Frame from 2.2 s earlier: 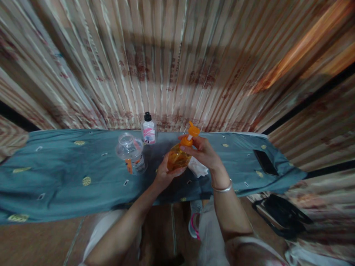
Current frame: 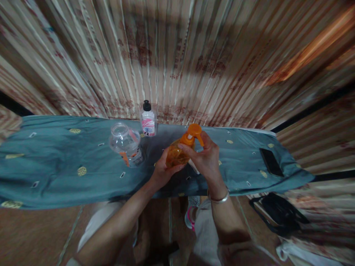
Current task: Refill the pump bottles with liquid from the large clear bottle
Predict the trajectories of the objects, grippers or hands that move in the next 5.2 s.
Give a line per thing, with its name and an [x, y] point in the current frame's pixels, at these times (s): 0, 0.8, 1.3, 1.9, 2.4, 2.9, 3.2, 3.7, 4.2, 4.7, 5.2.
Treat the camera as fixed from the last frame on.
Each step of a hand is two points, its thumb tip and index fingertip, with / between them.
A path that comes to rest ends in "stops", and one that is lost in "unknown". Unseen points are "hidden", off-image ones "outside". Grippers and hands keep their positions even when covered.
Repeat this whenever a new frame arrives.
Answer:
right hand: [179, 144]/[187, 133] [178, 145]/[188, 132] [183, 146]/[181, 133] [187, 142]/[186, 131] [187, 145]/[185, 134] [185, 146]/[185, 135] [182, 147]/[187, 134] [185, 146]/[188, 132] [184, 147]/[189, 131] [183, 148]/[194, 127] [183, 150]/[190, 129]

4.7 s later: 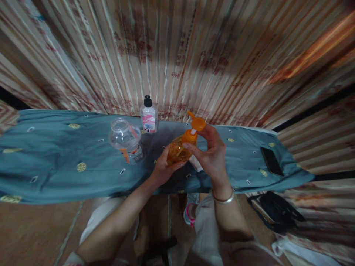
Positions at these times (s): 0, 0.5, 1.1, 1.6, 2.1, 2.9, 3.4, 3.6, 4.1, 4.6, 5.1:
left hand: [185, 162]/[179, 144] [185, 163]/[179, 144] [185, 163]/[179, 144] [185, 163]/[178, 144] [185, 163]/[179, 144] [186, 163]/[178, 143] [191, 149]/[186, 130] [192, 142]/[188, 132] [190, 146]/[188, 132] stops
right hand: [185, 145]/[196, 124] [185, 147]/[192, 125] [186, 145]/[187, 128] [187, 145]/[189, 128] [191, 142]/[188, 130] [184, 140]/[191, 134] [186, 141]/[192, 131] [191, 141]/[191, 132] [189, 140]/[187, 130] stops

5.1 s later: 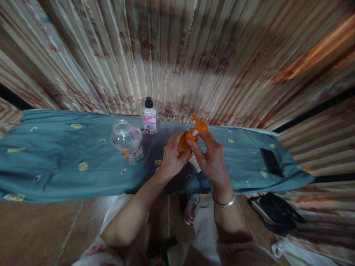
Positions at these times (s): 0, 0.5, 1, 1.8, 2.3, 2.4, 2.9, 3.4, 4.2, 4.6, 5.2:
left hand: [190, 146]/[188, 135] [191, 146]/[190, 136] [193, 147]/[189, 133] [192, 150]/[189, 134] [192, 156]/[185, 134] [192, 157]/[185, 135] [193, 156]/[183, 134] [193, 157]/[183, 133] stops
right hand: [189, 142]/[188, 133] [184, 141]/[191, 131] [189, 142]/[188, 131] [186, 142]/[188, 133] [183, 139]/[191, 134] [182, 139]/[191, 134] [185, 142]/[190, 131] [185, 144]/[187, 132] [183, 148]/[188, 129] [180, 146]/[189, 133] [183, 149]/[188, 130]

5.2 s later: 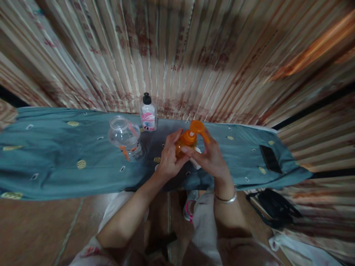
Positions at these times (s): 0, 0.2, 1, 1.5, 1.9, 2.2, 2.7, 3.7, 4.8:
amber bottle: [181, 148] [181, 147] [181, 147] [181, 147] [181, 147] [182, 147] [180, 147] [178, 148] [206, 120]
orange pump head: [194, 131] [193, 129] [193, 130] [194, 130] [194, 129] [196, 130] [193, 129] [195, 127] [224, 92]
left hand: [191, 156]/[182, 131] [192, 156]/[183, 130] [192, 155]/[183, 130] [192, 156]/[183, 131] [191, 154]/[183, 131] [191, 154]/[183, 130] [186, 151]/[182, 131] [184, 159]/[174, 138] [176, 157]/[169, 138]
right hand: [181, 146]/[186, 127] [184, 142]/[186, 128] [184, 144]/[187, 126] [183, 144]/[186, 126] [181, 142]/[187, 128] [181, 142]/[183, 129] [180, 138]/[184, 131] [178, 138]/[183, 130] [210, 98]/[214, 101]

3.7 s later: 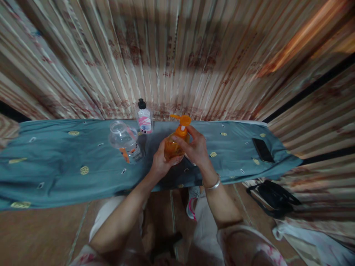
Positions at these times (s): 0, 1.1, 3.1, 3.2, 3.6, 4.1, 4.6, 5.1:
amber bottle: [174, 146] [198, 119] stops
orange pump head: [184, 124] [210, 93] [214, 95] stops
small clear bottle with pink label: [144, 120] [144, 120] hidden hidden [157, 141] [163, 142] [162, 144] [161, 145]
black bottle cap: [141, 104] [141, 104] hidden hidden [159, 123] [169, 126] stops
left hand: [180, 156]/[170, 138] [173, 155]/[165, 139] [159, 148]/[144, 136] [160, 149]/[144, 135] [165, 152]/[146, 135] [170, 154]/[157, 139] [168, 155]/[158, 139] [166, 155]/[155, 139]
right hand: [172, 137]/[177, 129] [199, 99]/[204, 102] unknown

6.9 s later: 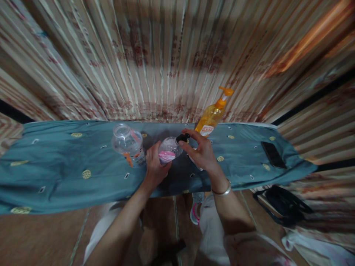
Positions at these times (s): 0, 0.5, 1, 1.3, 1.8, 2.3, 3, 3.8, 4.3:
small clear bottle with pink label: [169, 150] [170, 150] [169, 150] [170, 150] [170, 150] [163, 145] [164, 145] [166, 144] [163, 143]
black bottle cap: [183, 138] [183, 138] [182, 138] [183, 138] [187, 135] [185, 138] [175, 152] hidden hidden
crumpled white tissue: [208, 160] [208, 160] [208, 160] [208, 160] [208, 160] [208, 160] [208, 160] [194, 155] [194, 160]
left hand: [169, 159]/[160, 143] [169, 159]/[161, 142] [168, 159]/[160, 142] [168, 159]/[161, 142] [169, 159]/[161, 142] [168, 157]/[152, 139] [170, 157]/[155, 141] stops
right hand: [179, 141]/[181, 132] [178, 143]/[183, 133] [179, 144]/[179, 131] [177, 141]/[183, 135] [184, 139]/[181, 131] [182, 141]/[181, 136] [171, 154]/[171, 149] [193, 160]/[196, 157] [196, 153]/[198, 156]

